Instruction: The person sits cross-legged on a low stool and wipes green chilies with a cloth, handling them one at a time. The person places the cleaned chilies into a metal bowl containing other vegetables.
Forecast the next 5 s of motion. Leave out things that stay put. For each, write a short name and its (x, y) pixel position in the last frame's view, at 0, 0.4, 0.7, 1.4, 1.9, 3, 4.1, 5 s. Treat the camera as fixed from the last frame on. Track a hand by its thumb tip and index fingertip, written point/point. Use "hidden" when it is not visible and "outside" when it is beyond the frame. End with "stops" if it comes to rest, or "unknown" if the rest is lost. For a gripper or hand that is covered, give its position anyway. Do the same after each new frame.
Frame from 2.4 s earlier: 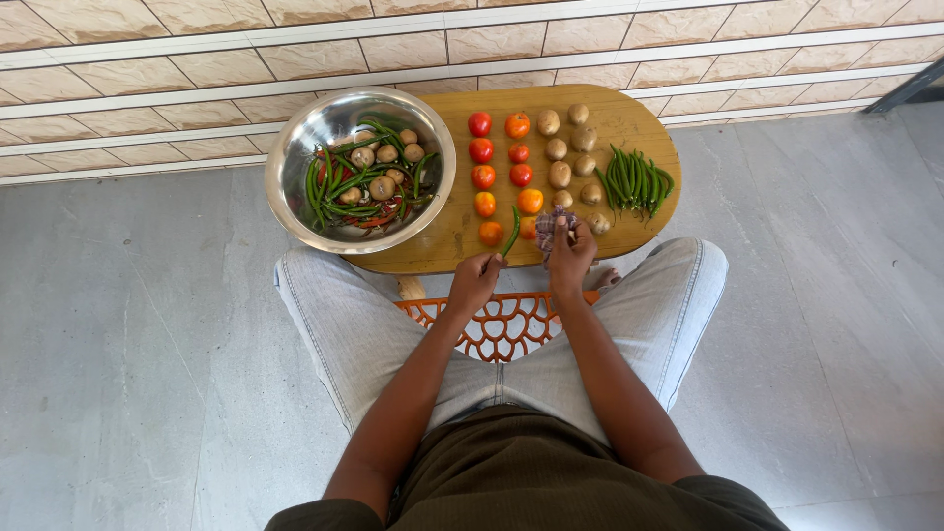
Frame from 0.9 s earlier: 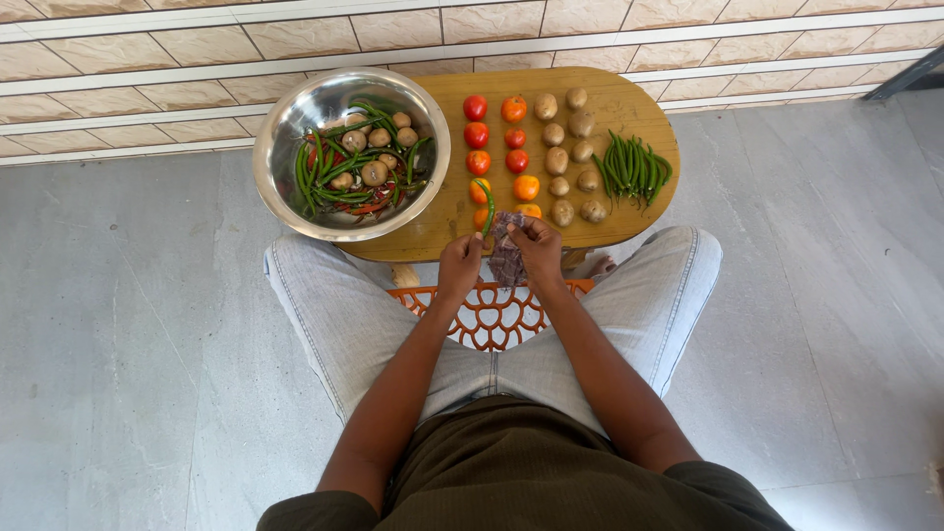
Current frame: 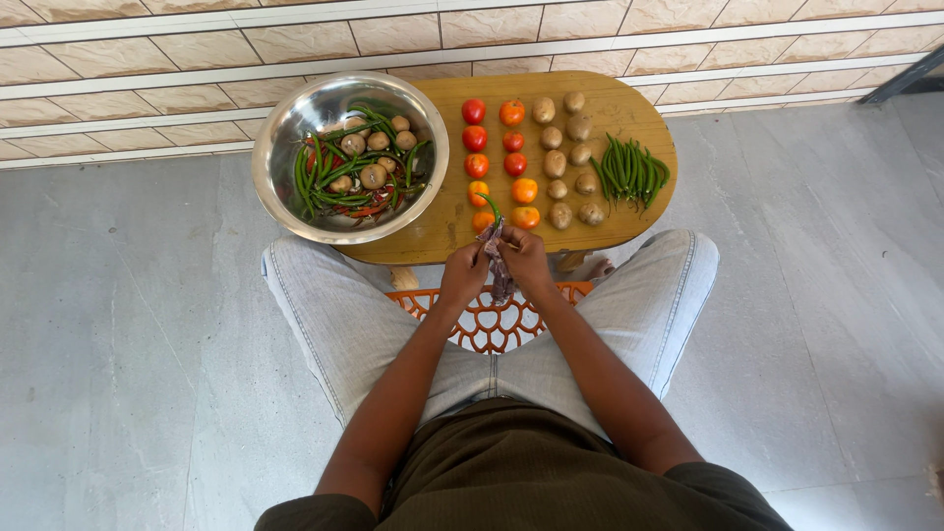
purple patterned cloth: (499, 261) (499, 263) (513, 249) (506, 251) (508, 255) (503, 264) (509, 262) (507, 256)
right hand: (498, 239)/(493, 230) (498, 238)/(493, 231) (517, 227)/(510, 220) (503, 234)/(501, 231) (505, 236)/(499, 233) (502, 234)/(500, 238) (506, 232)/(500, 232) (505, 233)/(505, 227)

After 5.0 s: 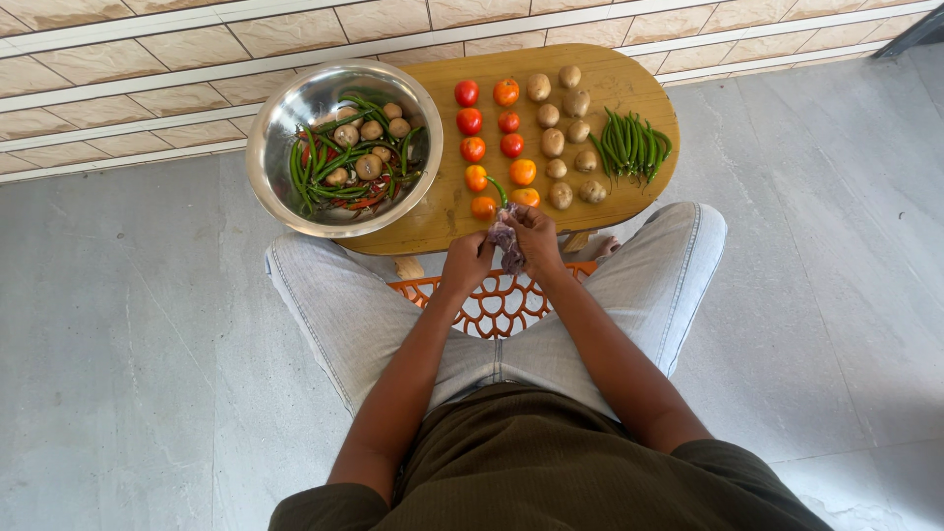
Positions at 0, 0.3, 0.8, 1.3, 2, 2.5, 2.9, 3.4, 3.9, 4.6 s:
green chili: (503, 202) (511, 205) (505, 201) (507, 201) (521, 198) (516, 209) (515, 210) (513, 224) (518, 220) (490, 196)
purple patterned cloth: (507, 237) (505, 242) (504, 238) (503, 242) (509, 236) (510, 240) (511, 239) (529, 224) (539, 218) (564, 212)
left hand: (493, 239)/(495, 240) (491, 238)/(495, 234) (490, 236)/(492, 239) (488, 238)/(491, 238) (492, 237)/(490, 248) (493, 238)/(493, 245) (494, 238)/(490, 242) (498, 241)/(492, 251) (499, 237)/(493, 248) (476, 220)/(478, 232)
right hand: (504, 214)/(504, 208) (498, 217)/(502, 231) (498, 214)/(502, 225) (498, 216)/(495, 216) (509, 209)/(506, 207) (504, 214)/(503, 215) (501, 214)/(500, 218) (536, 196)/(527, 203) (555, 186)/(545, 188) (595, 186)/(582, 185)

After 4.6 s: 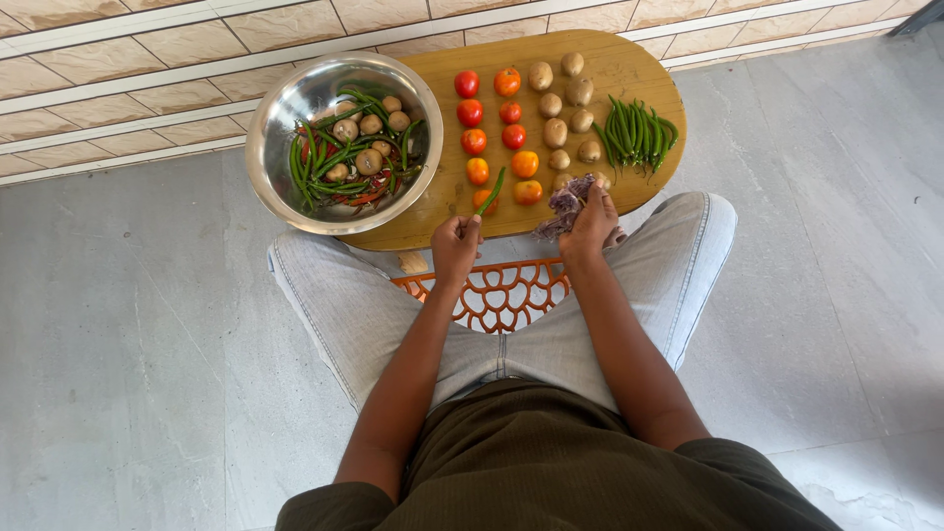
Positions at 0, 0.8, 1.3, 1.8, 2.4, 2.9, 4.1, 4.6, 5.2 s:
green chili: (494, 192) (516, 203) (520, 208) (522, 210) (506, 196) (525, 207) (512, 193) (532, 186) (547, 214)
purple patterned cloth: (569, 207) (518, 228) (517, 212) (521, 219) (539, 215) (522, 219) (506, 233) (524, 220) (534, 251)
orange plastic lattice stool: (499, 298) (499, 298) (499, 298) (499, 298) (499, 298) (499, 298) (499, 298) (499, 298) (506, 340)
left hand: (479, 216)/(482, 228) (500, 230)/(498, 243) (508, 239)/(502, 258) (510, 239)/(503, 257) (497, 232)/(499, 247) (508, 235)/(500, 256) (498, 223)/(497, 247) (509, 240)/(508, 231) (534, 318)/(527, 296)
right hand: (601, 180)/(587, 179) (530, 189)/(528, 189) (527, 186)/(518, 193) (527, 200)/(520, 205) (547, 191)/(537, 195) (529, 194)/(523, 197) (501, 213)/(496, 215) (522, 211)/(520, 208) (537, 240)/(534, 237)

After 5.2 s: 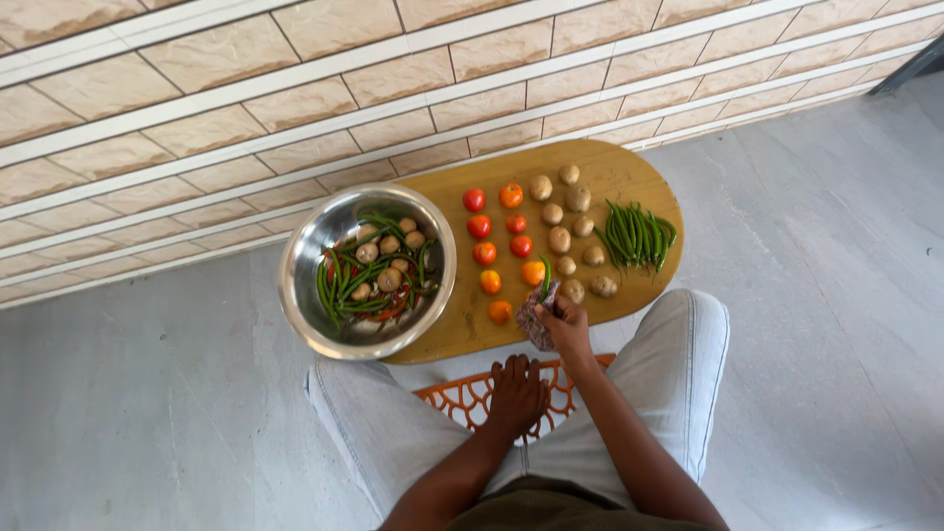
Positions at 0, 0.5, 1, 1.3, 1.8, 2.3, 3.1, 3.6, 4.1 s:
green chili: (546, 282) (535, 334) (538, 323) (524, 316) (514, 273) stops
purple patterned cloth: (537, 317) (525, 372) (534, 357) (524, 348) (517, 307) (523, 309) (523, 311) (525, 301) (519, 311)
orange plastic lattice stool: (513, 409) (516, 440) (510, 440) (491, 375) stops
left hand: (545, 383)/(535, 362) (549, 407)/(553, 393) (527, 378)/(522, 366) (497, 333)/(504, 333) (509, 302)/(501, 299) (513, 301)/(508, 306) (513, 308)/(509, 305) stops
right hand: (539, 307)/(536, 303) (525, 361)/(520, 359) (531, 342)/(526, 345) (520, 334)/(516, 336) (512, 292)/(510, 296) (510, 290)/(510, 295) (513, 289)/(512, 295) (524, 282)/(520, 284) (513, 292)/(509, 293)

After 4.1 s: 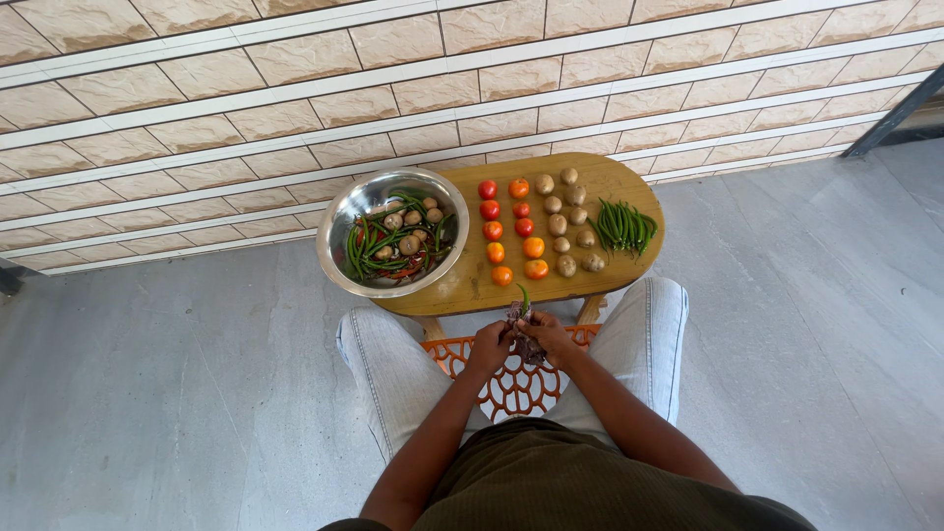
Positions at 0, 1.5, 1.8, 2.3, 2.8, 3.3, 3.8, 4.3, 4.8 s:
green chili: (525, 304) (524, 300) (518, 299) (523, 309) (521, 310) (509, 306) (511, 301) (505, 298) (513, 297)
purple patterned cloth: (525, 336) (524, 313) (550, 294) (525, 320) (527, 317) (515, 327) (526, 322) (513, 326) (514, 325)
left hand: (513, 332)/(512, 333) (513, 323)/(510, 326) (511, 323)/(509, 326) (510, 325)/(508, 330) (510, 325)/(509, 331) (500, 318)/(501, 326) (500, 321)/(501, 326) (497, 320)/(497, 323) (503, 327)/(504, 318)
right hand: (520, 317)/(516, 319) (528, 292)/(522, 294) (556, 279)/(551, 278) (529, 298)/(525, 299) (529, 298)/(524, 296) (517, 306)/(511, 305) (524, 303)/(520, 307) (512, 308)/(504, 308) (516, 309)/(512, 308)

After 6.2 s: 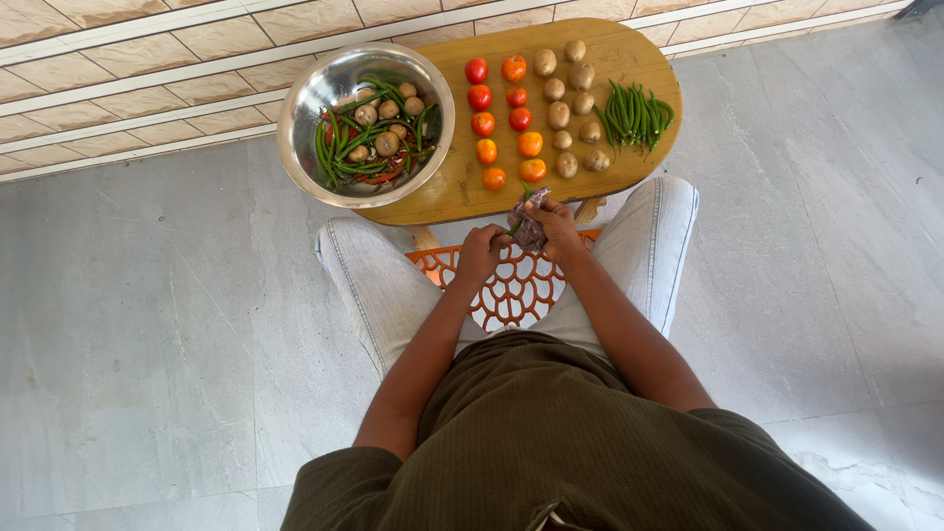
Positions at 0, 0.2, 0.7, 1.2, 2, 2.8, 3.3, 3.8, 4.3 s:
green chili: (524, 212) (525, 219) (473, 201) (473, 198) (670, 92) (660, 110) hidden hidden hidden
purple patterned cloth: (528, 223) (541, 217) (523, 234) (511, 227) (647, 164) (638, 165) (640, 164) (527, 242) (538, 277)
left hand: (510, 235)/(505, 236) (511, 236)/(505, 237) (494, 219)/(496, 220) (492, 216)/(494, 220) (521, 257)/(514, 260) (522, 262)/(517, 263) (520, 263)/(515, 263) (476, 219)/(476, 222) (362, 154)/(354, 147)
right hand: (529, 203)/(525, 202) (545, 195)/(542, 193) (510, 217)/(512, 216) (498, 227)/(503, 232) (660, 130)/(659, 149) (650, 136)/(649, 151) (651, 140)/(654, 149) (529, 258)/(530, 234) (517, 263)/(518, 248)

